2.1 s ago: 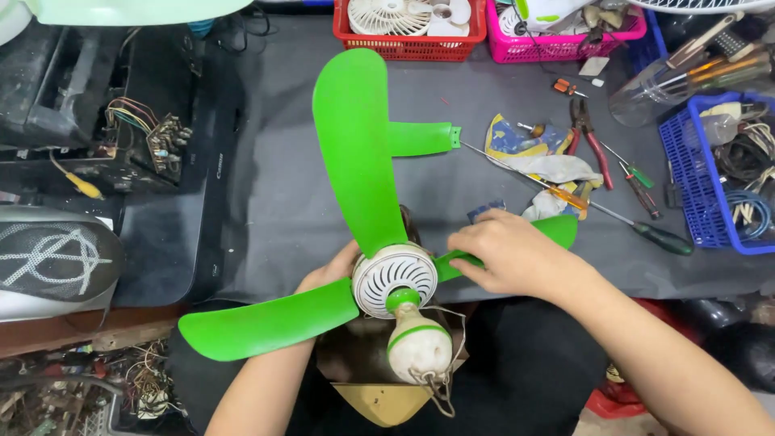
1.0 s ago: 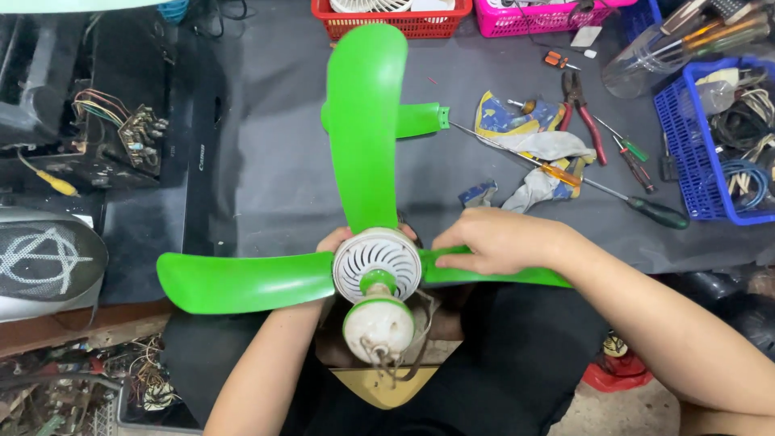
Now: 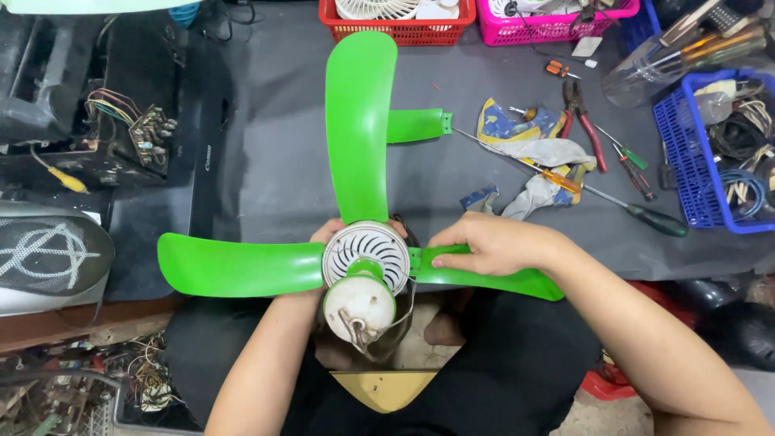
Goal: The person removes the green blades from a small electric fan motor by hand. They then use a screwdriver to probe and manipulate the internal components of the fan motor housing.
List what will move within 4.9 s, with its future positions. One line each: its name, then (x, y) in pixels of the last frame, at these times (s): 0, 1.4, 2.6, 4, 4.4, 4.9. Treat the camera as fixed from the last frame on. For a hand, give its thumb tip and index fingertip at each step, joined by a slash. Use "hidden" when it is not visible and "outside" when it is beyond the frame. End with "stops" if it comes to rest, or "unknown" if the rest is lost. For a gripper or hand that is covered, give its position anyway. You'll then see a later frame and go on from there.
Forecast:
white fan motor with brown cord: (364, 274) (339, 243) (391, 224) (371, 259) (363, 258) (338, 250)
green fan blade: (487, 271) (382, 117) (398, 115) stops
green fan blade: (358, 126) (267, 96) (502, 212) (488, 260) (485, 261) (497, 251)
green fan blade: (240, 268) (212, 285) (378, 92) (380, 98) (371, 93) (332, 81)
left hand: (352, 223)/(402, 223) (307, 196)/(341, 192) (346, 212)/(383, 217) (354, 239)/(369, 184) (346, 237)/(363, 182) (321, 234)/(357, 188)
right hand: (439, 261)/(423, 267) (425, 106)/(431, 89) (448, 212)/(442, 205) (438, 242)/(420, 243) (436, 244)/(413, 243) (461, 233)/(440, 234)

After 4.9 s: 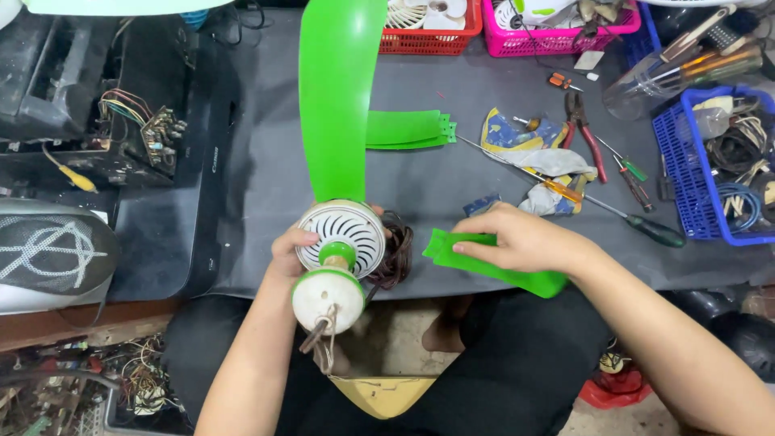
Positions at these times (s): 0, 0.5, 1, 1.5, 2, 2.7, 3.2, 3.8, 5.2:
white fan motor with brown cord: (338, 257) (309, 241) (310, 225) (317, 224) (319, 258) (360, 255) (379, 286) (370, 297) (364, 271)
green fan blade: (400, 147) (400, 147) (400, 147) (350, 145) (313, 147) (284, 149) stops
green fan blade: (395, 127) (395, 127) (395, 127) (359, 138) (320, 134) (283, 131) stops
green fan blade: (496, 262) (465, 126) (379, 121) (376, 127) (302, 95) (280, 112) stops
green fan blade: (337, 91) (249, 70) (244, 61) (263, 67) (338, 90) (379, 104) (465, 187) (472, 211) (457, 145)
left hand: (322, 240)/(358, 196) (280, 230)/(336, 183) (276, 220)/(315, 167) (283, 217)/(307, 163) (295, 231)/(324, 179) (326, 236)/(352, 195) (364, 250)/(398, 230) (362, 258)/(393, 248) (343, 217)/(380, 217)
right hand: (459, 243)/(439, 242) (516, 113)/(535, 64) (421, 125)/(432, 101) (409, 159)/(413, 132) (320, 126)/(329, 117) (438, 73)/(455, 43) (457, 196)/(442, 203) (457, 216)/(453, 224) (426, 179)/(427, 205)

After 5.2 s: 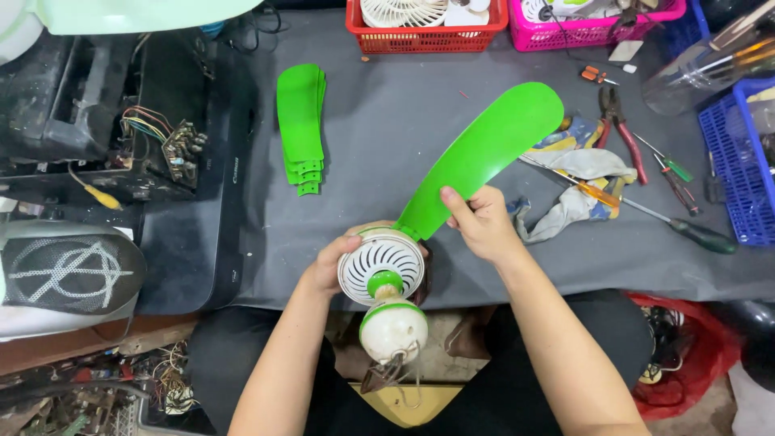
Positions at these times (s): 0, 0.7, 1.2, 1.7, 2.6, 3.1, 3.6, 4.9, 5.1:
white fan motor with brown cord: (385, 286) (385, 294) (389, 294) (396, 304) (423, 250) (449, 269) (441, 249) (383, 219) (381, 215)
green fan blade: (482, 151) (491, 154) (490, 152) (496, 152) (597, 189) (588, 277) (579, 320) (325, 68) (314, 104)
left hand: (363, 230)/(402, 229) (363, 248)/(411, 231) (362, 245)/(401, 244) (372, 253)/(408, 261) (444, 290)/(438, 195) (439, 306)/(479, 250) (431, 283)/(459, 212) (363, 215)/(355, 177) (364, 211)/(352, 174)
right hand: (449, 188)/(450, 215) (452, 192)/(453, 219) (412, 225)/(413, 240) (417, 229)/(425, 250) (543, 292)/(511, 275) (483, 271)/(489, 273) (487, 281)/(492, 285) (315, 118)/(311, 116) (305, 137)/(304, 137)

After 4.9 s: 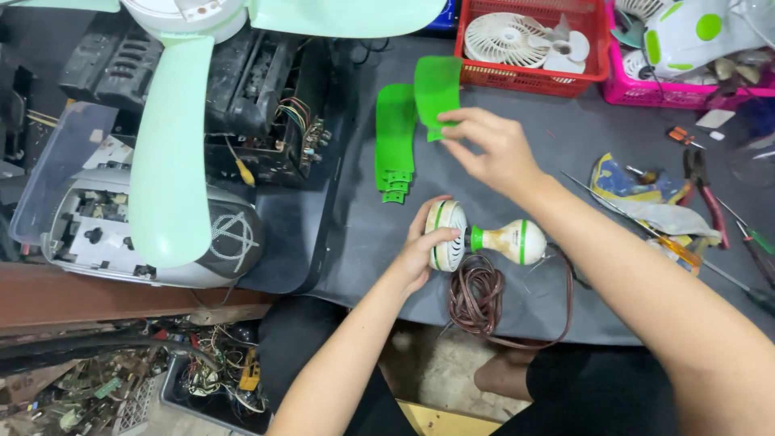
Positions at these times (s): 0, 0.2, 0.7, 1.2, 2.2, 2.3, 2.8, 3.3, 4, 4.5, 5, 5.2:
white fan motor with brown cord: (475, 239) (474, 234) (475, 238) (467, 207) (471, 227) (455, 213) (463, 218) (454, 213) (467, 248) (480, 248) (442, 234) (447, 235)
green fan blade: (437, 92) (413, 122) (410, 136) stops
long orange-handled screwdriver: (639, 225) (639, 225) (639, 225) (639, 225) (639, 225) (639, 225) (634, 219) (692, 212) (632, 267) (625, 284) (563, 267) (554, 272)
left hand: (460, 232)/(450, 195) (461, 228)/(448, 192) (465, 233)/(452, 195) (438, 204)/(444, 193) (465, 235)/(455, 212) (452, 229)/(444, 211) (445, 240)/(449, 216) (450, 233)/(442, 201) (461, 250)/(451, 202) (469, 249)/(461, 201) (414, 236)/(409, 201) (422, 235)/(432, 193)
right hand: (444, 136)/(445, 134) (420, 151)/(422, 151) (451, 157)/(438, 151) (646, 252)/(622, 235) (510, 292)/(513, 241) (555, 272)/(552, 245) (659, 248)/(661, 235) (766, 235)/(766, 229) (735, 296)/(710, 280) (714, 313)/(685, 293) (621, 286)/(600, 269) (605, 291)/(585, 262)

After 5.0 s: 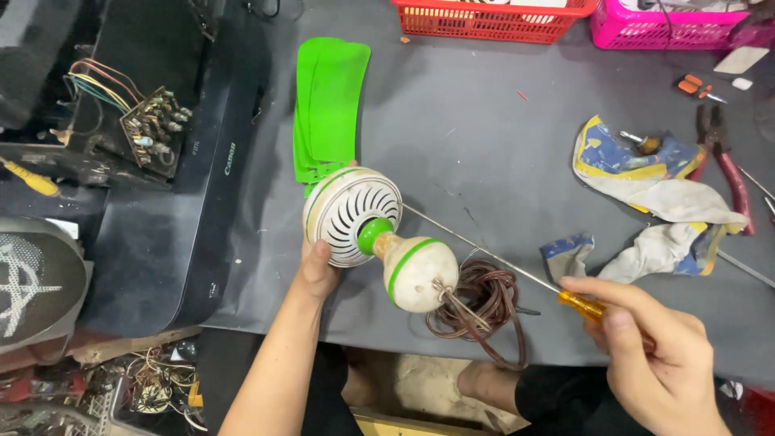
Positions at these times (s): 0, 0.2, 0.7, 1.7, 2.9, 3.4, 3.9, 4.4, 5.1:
white fan motor with brown cord: (375, 234) (369, 240) (387, 244) (399, 255) (398, 255) (397, 255) (399, 255) (387, 255) (396, 253)
long orange-handled screwdriver: (527, 276) (516, 283) (501, 274) (497, 280) (502, 274) (501, 274) (524, 275) (510, 275) (490, 269)
left hand: (332, 241)/(334, 192) (328, 244)/(351, 182) (357, 254)/(370, 175) (367, 269)/(383, 188) (350, 264)/(386, 186) (346, 259)/(380, 182) (345, 265)/(379, 184) (335, 262)/(374, 183) (347, 263)/(385, 184)
right hand: (600, 312)/(572, 283) (579, 316)/(553, 272) (543, 299)/(512, 282) (531, 295)/(504, 307) (547, 295)/(521, 292) (541, 304)/(523, 283) (587, 295)/(561, 276) (567, 314)/(560, 287) (527, 296)/(513, 307)

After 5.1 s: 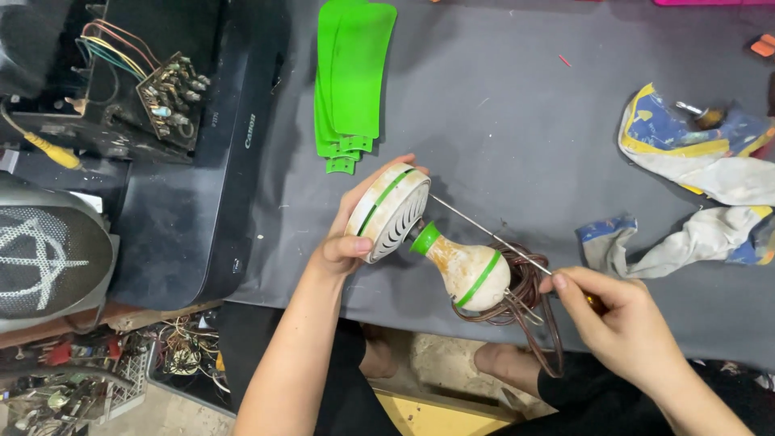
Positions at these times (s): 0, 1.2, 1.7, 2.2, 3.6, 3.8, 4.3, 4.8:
white fan motor with brown cord: (420, 235) (436, 218) (416, 215) (437, 224) (440, 260) stops
long orange-handled screwdriver: (518, 253) (552, 244) (551, 252) (596, 233) (595, 255) (578, 245) (587, 253) (598, 253)
left hand: (369, 245)/(409, 161) (377, 217)/(419, 135) (341, 209)/(397, 123) (374, 221)/(415, 123) (389, 276)/(420, 157) (399, 279)/(426, 162) (393, 274)/(422, 157) (390, 273)/(420, 157)
right hand: (558, 283)/(541, 294) (615, 283)/(571, 275) (615, 295)/(595, 271) (704, 269)/(648, 245) (654, 304)/(654, 280) (659, 278)/(621, 278) (672, 292)/(657, 265) (699, 286)/(678, 255)

